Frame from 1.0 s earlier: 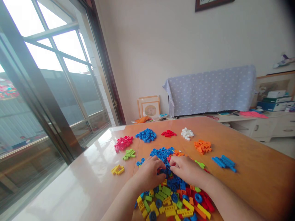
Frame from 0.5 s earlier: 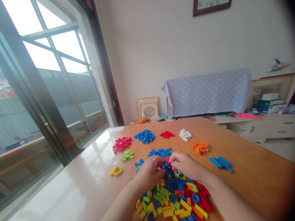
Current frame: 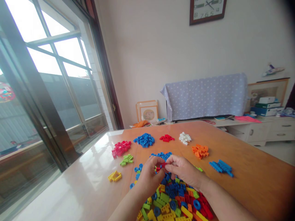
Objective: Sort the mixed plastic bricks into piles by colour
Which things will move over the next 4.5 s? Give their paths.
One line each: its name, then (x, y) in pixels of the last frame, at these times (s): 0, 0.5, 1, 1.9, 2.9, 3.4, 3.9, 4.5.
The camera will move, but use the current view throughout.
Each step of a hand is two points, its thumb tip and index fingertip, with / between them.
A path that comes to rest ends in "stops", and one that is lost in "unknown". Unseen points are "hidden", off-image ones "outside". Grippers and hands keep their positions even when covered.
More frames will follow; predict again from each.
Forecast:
small pink brick: (164, 165) (161, 162) (132, 147) (114, 158) hidden hidden hidden hidden
left hand: (164, 169)/(165, 166) (163, 168)/(163, 164) (133, 150)/(132, 148) (116, 161)/(114, 158) (130, 157)/(131, 159) unknown
right hand: (166, 166)/(167, 167) (166, 164)/(164, 163) (167, 165)/(166, 167) (169, 163)/(168, 165) (170, 163)/(169, 165) (168, 166)/(169, 171) (170, 163)/(170, 168) (171, 160)/(171, 165)

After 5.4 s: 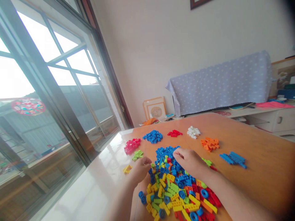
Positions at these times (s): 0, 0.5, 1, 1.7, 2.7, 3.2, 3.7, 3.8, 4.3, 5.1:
small pink brick: hidden (176, 156) (176, 156) (175, 156) (164, 155) (131, 148) (126, 158) (126, 159) (125, 155) hidden
left hand: (149, 167)/(151, 165) (164, 164)/(167, 161) (168, 168)/(172, 166) (171, 166)/(172, 162) (163, 158)/(165, 156) (133, 149)/(132, 149) (125, 158)/(122, 156) (125, 159)/(122, 156) (125, 157)/(125, 156) (146, 150)/(146, 150)
right hand: (177, 154)/(177, 159) (188, 156)/(186, 157) (183, 162)/(180, 159) (177, 157)/(177, 159) (172, 158)/(172, 160) (174, 157)/(175, 160) (175, 157)/(176, 159) (175, 157)/(176, 159) (176, 157)/(176, 158) (180, 149)/(186, 158)

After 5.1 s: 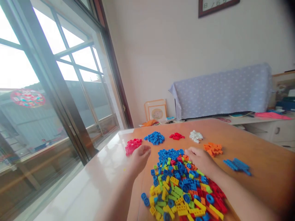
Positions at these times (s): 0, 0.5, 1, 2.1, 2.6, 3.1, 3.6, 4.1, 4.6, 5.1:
narrow red brick: hidden hidden hidden hidden hidden hidden (217, 171) (204, 164) (177, 161) (170, 160)
left hand: (151, 150)/(151, 150) (172, 171)/(168, 160) (175, 173)/(174, 163) (183, 179)/(178, 162) (182, 182)/(178, 164) (182, 181)/(178, 165) (180, 179)/(177, 165) (179, 179)/(178, 165) (176, 171)/(177, 163) (169, 164)/(172, 163)
right hand: (186, 151)/(192, 161) (190, 159)/(183, 150) (187, 161)/(179, 153) (199, 163)/(198, 166) (208, 161)/(208, 162) (210, 162)/(209, 163) (221, 177)/(221, 175) (205, 165)/(208, 171) (178, 162)/(182, 172) (172, 163)/(170, 161)

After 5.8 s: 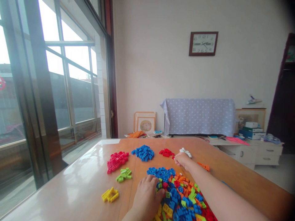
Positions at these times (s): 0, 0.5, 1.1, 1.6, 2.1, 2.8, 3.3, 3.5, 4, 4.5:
small lime green brick: hidden hidden hidden hidden hidden (195, 192) hidden hidden hidden (182, 201)
left hand: (162, 191)/(162, 184) (161, 189)/(161, 184) (161, 187)/(162, 185) (166, 192)/(165, 188) (175, 208)/(171, 187) (169, 197)/(170, 185) (169, 195)/(171, 186) (169, 195)/(172, 186) (169, 196)/(172, 185) (170, 198)/(172, 188)
right hand: (173, 156)/(173, 156) (171, 152)/(171, 152) (173, 150)/(173, 151) (184, 166)/(182, 165) (186, 180)/(183, 179) (195, 201)/(193, 196) (185, 194)/(185, 192) (181, 188)/(182, 184) (186, 194)/(186, 195) (187, 203)/(185, 201)

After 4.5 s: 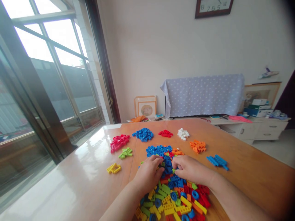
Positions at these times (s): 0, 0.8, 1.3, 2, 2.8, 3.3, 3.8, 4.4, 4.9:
small lime green brick: (174, 171) (165, 163) (146, 157) (126, 151) (127, 151) (127, 151) (128, 152) hidden hidden
left hand: (163, 169)/(166, 162) (165, 169)/(165, 165) (141, 155)/(143, 153) (130, 158)/(132, 157) (131, 158)/(132, 161) (131, 159)/(132, 161) (131, 157)/(130, 160) (132, 161)/(133, 163) (147, 160)/(149, 161)
right hand: (179, 172)/(177, 171) (168, 162)/(169, 163) (171, 155)/(171, 160) (174, 152)/(174, 157) (174, 152)/(174, 158) (174, 153)/(175, 159) (174, 153)/(175, 159) (175, 152)/(177, 158) (179, 151)/(180, 156)

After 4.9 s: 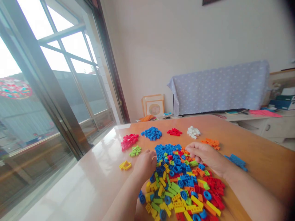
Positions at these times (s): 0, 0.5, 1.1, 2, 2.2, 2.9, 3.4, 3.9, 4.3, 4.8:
small blue brick: hidden hidden hidden hidden hidden (161, 165) (155, 151) (155, 140) (156, 139) (158, 139)
left hand: (156, 158)/(157, 158) (167, 169)/(171, 169) (169, 172)/(173, 170) (168, 160)/(172, 160) (165, 158)/(169, 157) (162, 168)/(163, 167) (154, 150)/(154, 150) (156, 141)/(155, 143) (156, 139)/(156, 140) (157, 140)/(158, 139)
right hand: (188, 149)/(189, 154) (191, 160)/(191, 161) (188, 163)/(186, 161) (194, 160)/(192, 161) (195, 160)/(192, 161) (194, 160)/(193, 162) (192, 158)/(193, 162) (192, 156)/(192, 159) (193, 154)/(193, 157) (194, 153)/(193, 156)

